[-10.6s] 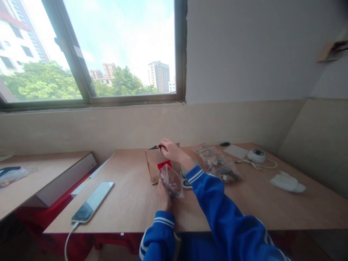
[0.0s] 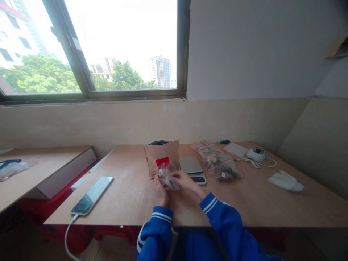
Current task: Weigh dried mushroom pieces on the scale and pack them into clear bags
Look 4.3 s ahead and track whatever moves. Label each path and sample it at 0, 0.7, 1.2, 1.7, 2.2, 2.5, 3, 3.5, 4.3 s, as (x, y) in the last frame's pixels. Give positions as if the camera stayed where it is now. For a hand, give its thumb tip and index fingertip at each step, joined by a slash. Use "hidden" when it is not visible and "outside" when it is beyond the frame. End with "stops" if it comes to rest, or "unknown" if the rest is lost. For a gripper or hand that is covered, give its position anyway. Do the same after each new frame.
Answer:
clear zip bag of pale mushroom pieces: (167, 176) (169, 179) (169, 178) (169, 181) (175, 170) (176, 173) (182, 168) (180, 170) (176, 179)
pale dried mushroom piece: (171, 175) (170, 138) (161, 143) hidden hidden hidden hidden hidden hidden
left hand: (157, 174)/(163, 176) (156, 175)/(162, 179) (156, 175)/(163, 178) (157, 175)/(163, 176) (165, 173)/(171, 179) (172, 176)/(173, 182) (167, 173)/(169, 181) (172, 175)/(172, 178) (166, 180)/(168, 184)
right hand: (168, 178)/(167, 180) (171, 139)/(169, 138) (164, 145)/(159, 145) (170, 170)/(173, 164) (183, 157)/(184, 158) (181, 160)/(182, 160) (195, 156)/(195, 157) (185, 160)/(186, 154) (178, 153)/(179, 142)

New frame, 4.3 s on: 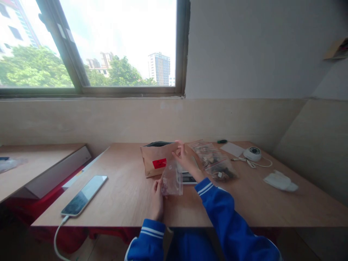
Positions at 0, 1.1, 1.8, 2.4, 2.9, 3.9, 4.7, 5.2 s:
clear zip bag of pale mushroom pieces: (172, 179) (131, 183) stops
clear zip bag of dark mushroom pieces: (222, 172) (222, 172) (220, 171) (210, 164) (185, 175) (164, 188) (161, 175) (161, 178)
left hand: (162, 181)/(163, 184) (116, 184)/(114, 181) (141, 191)/(145, 185) (155, 188)/(155, 195) (164, 179)/(166, 187) (162, 185)/(166, 196) (159, 184)/(165, 193) unknown
right hand: (174, 153)/(176, 142) (178, 153)/(175, 139) (221, 167)/(215, 159) (214, 163)/(213, 164) (184, 166)/(185, 167) (165, 185)/(166, 186) (167, 161)/(166, 162) (166, 162)/(164, 162)

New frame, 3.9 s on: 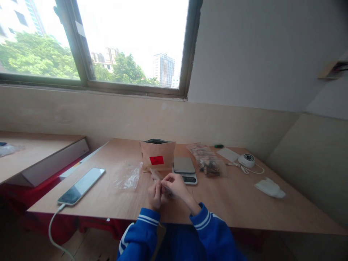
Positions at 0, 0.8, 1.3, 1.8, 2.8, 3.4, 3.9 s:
clear zip bag of dark mushroom pieces: (162, 184) (159, 171) (159, 174) (157, 176) stops
dark dried mushroom chunk: hidden hidden hidden hidden hidden (159, 172) (161, 140)
right hand: (161, 182)/(162, 183) (166, 159)/(165, 160) (165, 160)/(163, 160) (163, 172)/(157, 175) (162, 181)/(156, 177) (160, 176)/(155, 172) (162, 145)/(161, 140)

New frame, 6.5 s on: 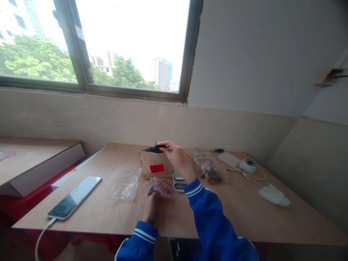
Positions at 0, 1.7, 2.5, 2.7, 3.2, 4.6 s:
left hand: (159, 191)/(160, 184) (158, 186)/(162, 185) (157, 185)/(158, 185) (157, 185)/(158, 185) (161, 186)/(159, 183) (158, 186)/(157, 190)

